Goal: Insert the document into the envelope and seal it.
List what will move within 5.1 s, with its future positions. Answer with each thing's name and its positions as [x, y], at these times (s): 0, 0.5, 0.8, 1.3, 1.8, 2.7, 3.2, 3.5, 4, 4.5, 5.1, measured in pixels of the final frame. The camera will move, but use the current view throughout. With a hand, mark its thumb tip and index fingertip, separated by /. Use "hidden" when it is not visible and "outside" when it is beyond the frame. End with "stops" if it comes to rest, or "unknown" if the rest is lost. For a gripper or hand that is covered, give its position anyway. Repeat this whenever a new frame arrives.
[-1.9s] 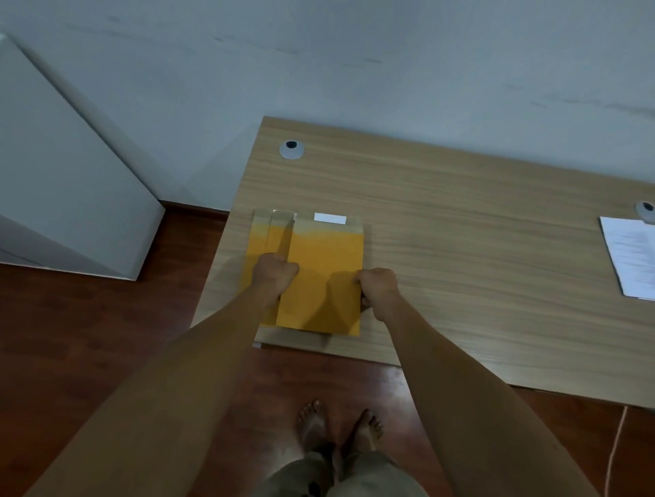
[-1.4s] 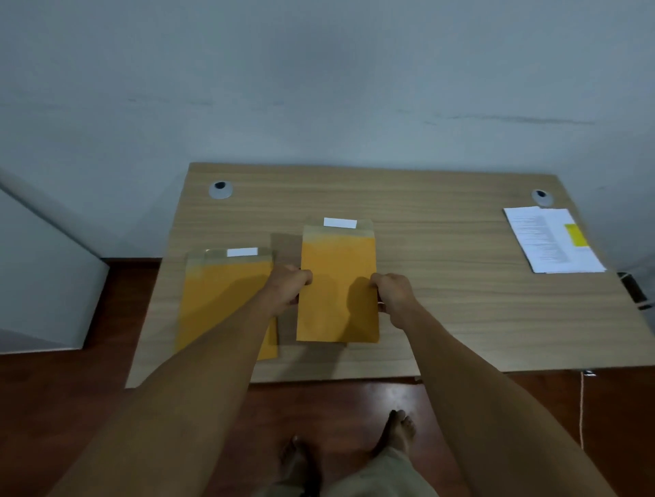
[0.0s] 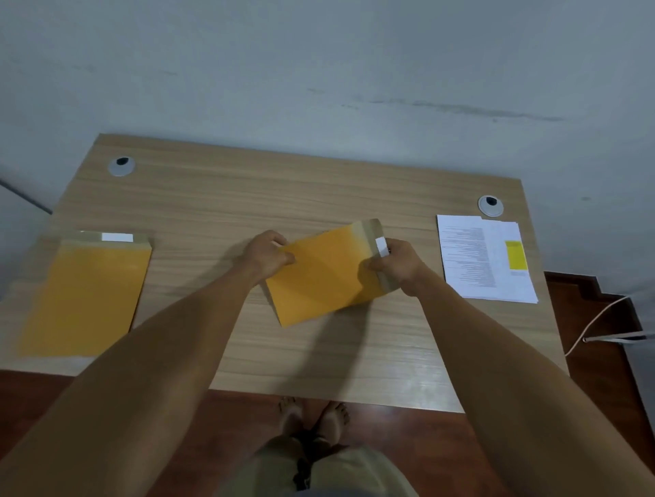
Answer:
printed text sheet: [467, 256] [467, 256] [467, 256] [467, 256] [467, 256] [464, 256] [464, 254] [466, 251] [434, 240] [368, 213] [409, 239]
white adhesive backing strip: [382, 247] [390, 266] [381, 270] [381, 278] stops
left hand: [298, 257]/[287, 244] [287, 271]/[272, 253] [277, 271]/[273, 259] [293, 258]/[284, 248] [384, 248]/[377, 237] [444, 273]/[441, 249] [446, 269]/[440, 247] [447, 270]/[444, 251] [429, 233]/[435, 229] [358, 217]/[358, 211] [359, 272]/[350, 259]
right hand: [365, 265]/[367, 254] [370, 276]/[376, 267] [380, 282]/[378, 273] [387, 276]/[394, 271] [447, 282]/[447, 272] [500, 264]/[497, 261] [482, 254]/[482, 257] [485, 258]/[474, 253] [454, 246]/[445, 241] [403, 247]/[398, 239] [451, 260]/[445, 262]

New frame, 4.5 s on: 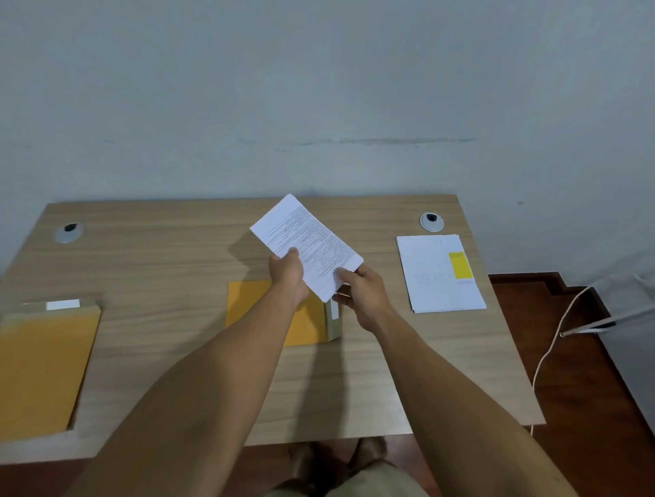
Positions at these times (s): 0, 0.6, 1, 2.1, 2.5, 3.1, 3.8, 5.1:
yellow envelope: [281, 313] [281, 313] [277, 311] [282, 303] [295, 302] [297, 298] [308, 296] [316, 330]
printed text sheet: [307, 247] [353, 265] [378, 295] [367, 291] [358, 293] [352, 291] [345, 294] hidden
white adhesive backing strip: [335, 308] [335, 308] hidden hidden hidden hidden [361, 272] [341, 278]
left hand: [297, 252]/[297, 246] [307, 304]/[299, 292] [335, 324]/[286, 293] [329, 312]/[315, 317] [337, 308]/[333, 316] [334, 303]/[329, 311] [340, 298]/[332, 305] [300, 292]/[291, 284]
right hand: [339, 275]/[335, 267] [391, 280]/[387, 283] [417, 290]/[413, 294] [400, 282]/[400, 290] [381, 287]/[377, 294] [372, 293]/[372, 290] [348, 295]/[354, 299] [354, 285]/[345, 282]

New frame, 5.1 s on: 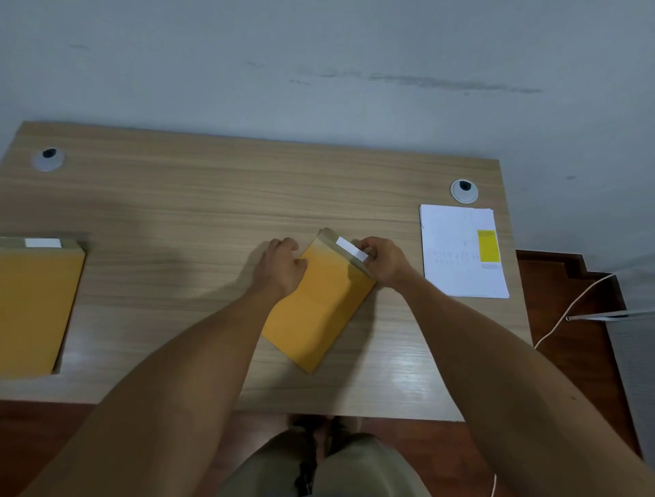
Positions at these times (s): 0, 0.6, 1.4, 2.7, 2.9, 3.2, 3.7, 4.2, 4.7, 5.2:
yellow envelope: [318, 301] [339, 299] [342, 297] [321, 304] [321, 307] [319, 307] [318, 307] [319, 306] [316, 308] [292, 314]
white adhesive backing strip: [352, 248] [332, 236] [332, 226] [390, 245] stops
left hand: [304, 259]/[295, 248] [311, 240]/[312, 244] [318, 232]/[322, 234] [297, 265]/[303, 242] [297, 265]/[304, 254] [297, 260]/[305, 256] [293, 280]/[303, 261] [302, 279]/[302, 258] [277, 303]/[281, 307] [255, 309]/[259, 303]
right hand: [365, 258]/[356, 253] [348, 240]/[347, 226] [335, 224]/[336, 231] [338, 252]/[330, 241] [340, 258]/[331, 253] [339, 264]/[327, 255] [337, 273]/[325, 257] [342, 273]/[339, 261] [360, 287]/[361, 294] [332, 313]/[328, 307]

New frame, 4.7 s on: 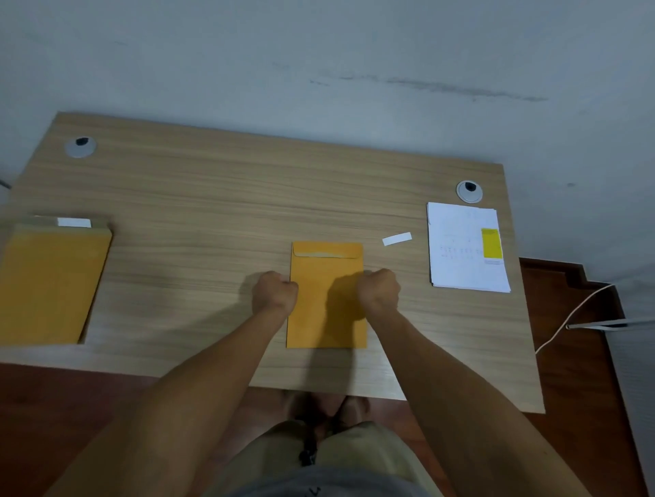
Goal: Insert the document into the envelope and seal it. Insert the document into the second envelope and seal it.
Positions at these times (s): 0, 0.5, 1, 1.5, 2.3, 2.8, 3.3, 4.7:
yellow envelope: [326, 294] [304, 298] [243, 305] [168, 306] [163, 308] [163, 298] stops
yellow envelope: [56, 282] [56, 282] [56, 282] [56, 282] [56, 282] [56, 282] [66, 281] [312, 275]
left hand: [291, 286]/[294, 290] [271, 290]/[275, 284] [200, 306]/[201, 292] [116, 305]/[119, 293] [117, 293]/[121, 288] [9, 271]/[12, 263] [6, 272]/[5, 263] [293, 265]/[292, 257]
right hand: [369, 275]/[370, 282] [343, 297]/[340, 290] [284, 299]/[282, 293] [208, 300]/[207, 292] [203, 303]/[202, 294] [98, 270]/[106, 262] [82, 278]/[93, 272] [346, 261]/[347, 268]

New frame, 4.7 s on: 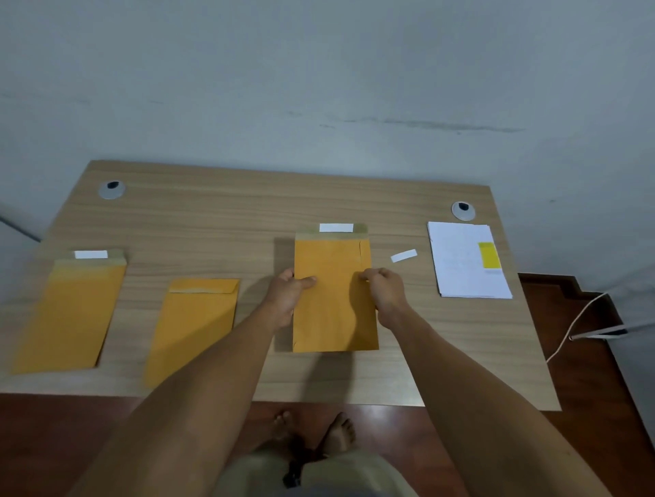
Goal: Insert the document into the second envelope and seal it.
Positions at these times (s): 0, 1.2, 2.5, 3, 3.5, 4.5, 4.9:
yellow envelope: [334, 290] [341, 267] [328, 283] stops
left hand: [318, 281]/[315, 275] [297, 268]/[290, 258] [332, 259]/[325, 253] [408, 256]/[402, 249] [445, 265]/[438, 256] [434, 275]/[430, 252] [439, 264]/[433, 249]
right hand: [364, 274]/[365, 282] [384, 271]/[386, 266] [404, 281]/[408, 276] [458, 284]/[456, 276] [498, 269]/[494, 263] [479, 255]/[475, 255] [484, 256]/[477, 254]

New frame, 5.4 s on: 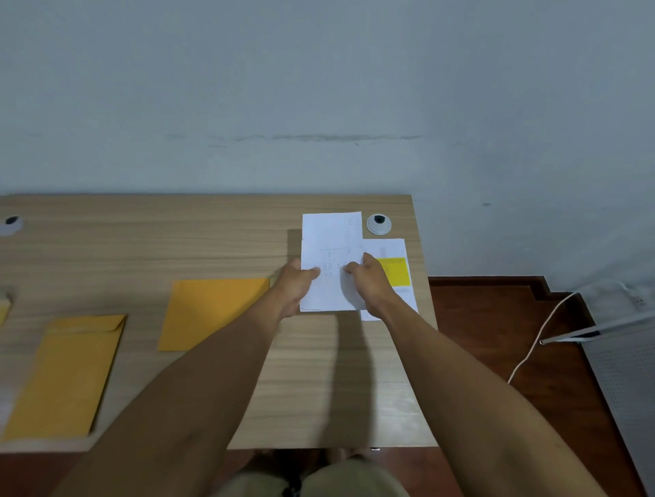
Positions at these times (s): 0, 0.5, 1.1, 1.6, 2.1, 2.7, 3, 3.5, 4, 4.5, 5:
yellow envelope: [215, 310] [215, 310] [215, 310] [217, 306] [219, 304] [219, 305] [214, 304] [219, 294] [216, 291] [212, 286] [222, 284]
white sheet with faint print: [333, 261] [263, 279] [287, 270] [312, 302] [311, 304] [300, 292] [291, 285] [276, 275] [269, 274] [263, 268] [259, 265]
left hand: [319, 269]/[321, 264] [245, 277]/[254, 268] [226, 297]/[212, 284] [265, 323]/[224, 291] [265, 324]/[226, 288] [263, 319]/[242, 313] [259, 311]/[244, 317] [260, 289]/[247, 301] [255, 287]/[245, 300] [249, 285]/[245, 296] [255, 283]/[249, 295]
right hand: [350, 265]/[347, 263] [288, 254]/[290, 249] [315, 274]/[312, 269] [341, 297]/[338, 296] [344, 292]/[339, 294] [332, 280]/[325, 282] [318, 278]/[313, 279] [293, 273]/[287, 277] [283, 278]/[281, 277] [281, 272]/[279, 274] [266, 286]/[263, 287]

